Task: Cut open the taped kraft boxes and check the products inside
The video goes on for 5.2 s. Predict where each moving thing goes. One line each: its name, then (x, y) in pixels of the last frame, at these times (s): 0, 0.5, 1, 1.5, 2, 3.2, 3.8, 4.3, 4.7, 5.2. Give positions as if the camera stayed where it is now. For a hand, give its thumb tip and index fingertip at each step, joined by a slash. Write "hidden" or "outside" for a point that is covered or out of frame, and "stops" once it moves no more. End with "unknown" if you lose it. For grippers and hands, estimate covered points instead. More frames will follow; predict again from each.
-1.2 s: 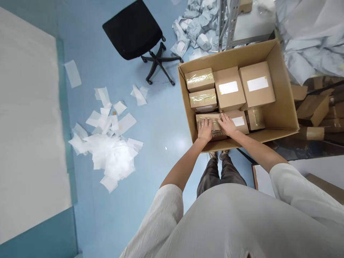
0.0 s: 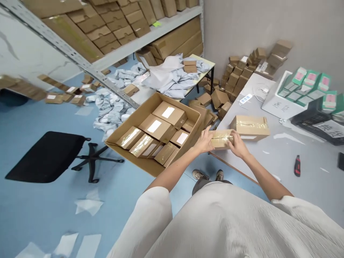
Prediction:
small taped kraft box: (221, 139) (242, 142) (242, 138) (238, 133) (241, 131) stops
small taped kraft box: (144, 146) (144, 146) (144, 146) (144, 146) (144, 146) (143, 146) (147, 149) (156, 146) (171, 133) (209, 138)
left hand: (213, 150)/(216, 132) (232, 151)/(235, 141) (231, 143)/(233, 136) (222, 135)/(223, 131) (178, 145)/(178, 140) (151, 155)/(147, 151) (153, 157)/(149, 150) (156, 158)/(148, 143) (165, 146)/(162, 128) (201, 146)/(205, 129)
right hand: (228, 141)/(228, 134) (250, 147)/(250, 140) (249, 144)/(250, 138) (241, 136)/(239, 132) (196, 136)/(192, 133) (158, 144)/(152, 140) (161, 146)/(152, 143) (169, 147)/(160, 141) (182, 138)/(175, 129) (216, 146)/(215, 135)

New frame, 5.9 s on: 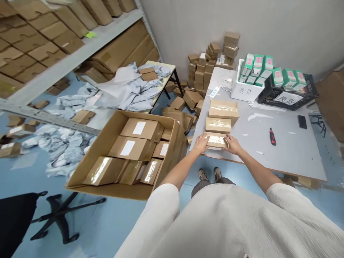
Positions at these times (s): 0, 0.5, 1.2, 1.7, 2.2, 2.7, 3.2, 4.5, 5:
small taped kraft box: (218, 125) (218, 125) (218, 125) (218, 125) (218, 125) (218, 125) (218, 125) (230, 121) (228, 123)
small taped kraft box: (216, 140) (218, 137) (222, 124) (218, 130) (207, 133) (205, 130) (206, 130) (204, 121) (204, 121)
left hand: (207, 147)/(210, 137) (209, 145)/(212, 130) (212, 131)/(212, 121) (210, 132)/(210, 129) (196, 137)/(196, 134) (201, 140)/(204, 134) (211, 126)/(212, 119) (221, 124)/(219, 117) (225, 130)/(224, 123)
right hand: (223, 149)/(222, 140) (227, 145)/(226, 132) (230, 132)/(228, 122) (227, 131)/(228, 122) (219, 138)/(218, 130) (212, 138)/(211, 131) (226, 129)/(225, 123) (238, 129)/(239, 125) (233, 133)/(235, 134)

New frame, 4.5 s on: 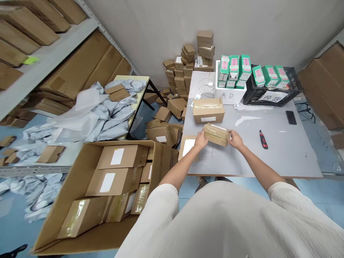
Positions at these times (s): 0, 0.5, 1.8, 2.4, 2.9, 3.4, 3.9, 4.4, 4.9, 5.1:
small taped kraft box: (217, 134) (215, 136) (206, 137) stops
larger taped kraft box: (209, 110) (209, 110) (209, 110) (209, 110) (211, 108) (232, 115) (243, 129) (254, 130) (265, 129) (268, 128)
left hand: (208, 137)/(205, 129) (214, 142)/(212, 134) (194, 150)/(198, 140) (200, 127)/(199, 119) (206, 123)/(199, 114) (223, 129)/(220, 120) (229, 142)/(228, 134) (238, 140)/(237, 134) (248, 140)/(247, 133) (250, 139)/(248, 132)
right hand: (227, 138)/(228, 133) (223, 144)/(225, 143) (213, 147)/(215, 137) (219, 128)/(219, 121) (220, 121)/(221, 114) (239, 127)/(240, 121) (250, 142)/(252, 135) (259, 141)/(259, 133) (269, 139)/(268, 132) (270, 140)/(270, 133)

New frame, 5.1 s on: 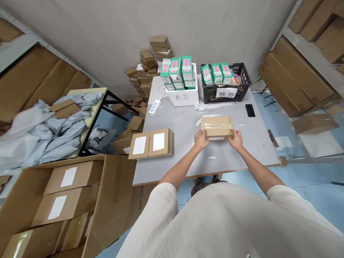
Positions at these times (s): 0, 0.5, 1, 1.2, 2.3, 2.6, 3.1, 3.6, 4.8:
larger taped kraft box: (217, 127) (201, 132) (197, 134) (198, 133) (201, 138) (201, 142) (202, 142) (202, 137) (203, 136)
left hand: (208, 139)/(207, 132) (192, 145)/(191, 137) (185, 135)/(183, 128) (185, 135)/(183, 126) unknown
right hand: (229, 137)/(230, 130) (216, 141)/(216, 133) (213, 133)/(214, 127) (213, 133)/(215, 126) (219, 128)/(217, 134) (217, 133)/(217, 133) (216, 131)/(220, 127) (219, 129)/(221, 124) unknown

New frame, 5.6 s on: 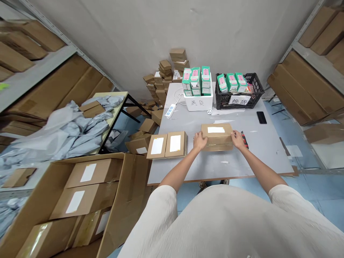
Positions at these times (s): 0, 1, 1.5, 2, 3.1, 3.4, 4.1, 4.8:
larger taped kraft box: (217, 137) (219, 134) (220, 134) (217, 134) (214, 130) (222, 132) (209, 132) (206, 133)
left hand: (207, 138)/(203, 132) (209, 133)/(202, 124) (209, 138)/(208, 133) (219, 142)/(218, 133) (207, 134)/(210, 129) (214, 136)/(217, 131) (218, 133)/(217, 128) (194, 136)/(197, 128)
right hand: (231, 133)/(232, 132) (230, 130)/(235, 124) (234, 135)/(235, 132) (232, 134)/(231, 131) (223, 131)/(225, 127) (232, 132)/(232, 126) (221, 128)/(220, 121) (219, 137)/(220, 136)

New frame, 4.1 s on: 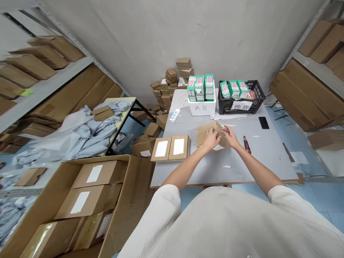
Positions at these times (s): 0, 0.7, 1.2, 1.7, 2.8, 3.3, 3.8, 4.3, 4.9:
larger taped kraft box: (212, 135) (209, 137) (219, 142) stops
red and black utility knife: (247, 145) (247, 145) (247, 145) (246, 142) (249, 138) (227, 133) (215, 140) (212, 139) (210, 139)
left hand: (220, 137)/(220, 132) (198, 139)/(200, 132) (208, 146)/(206, 141) (207, 148)/(205, 143) (207, 149)/(205, 144) (210, 148)/(213, 147) stops
right hand: (224, 132)/(223, 126) (221, 141)/(223, 140) (233, 143)/(232, 141) (243, 143)/(243, 142) (248, 140)/(248, 138) (230, 136)/(228, 135) (219, 141)/(217, 141) stops

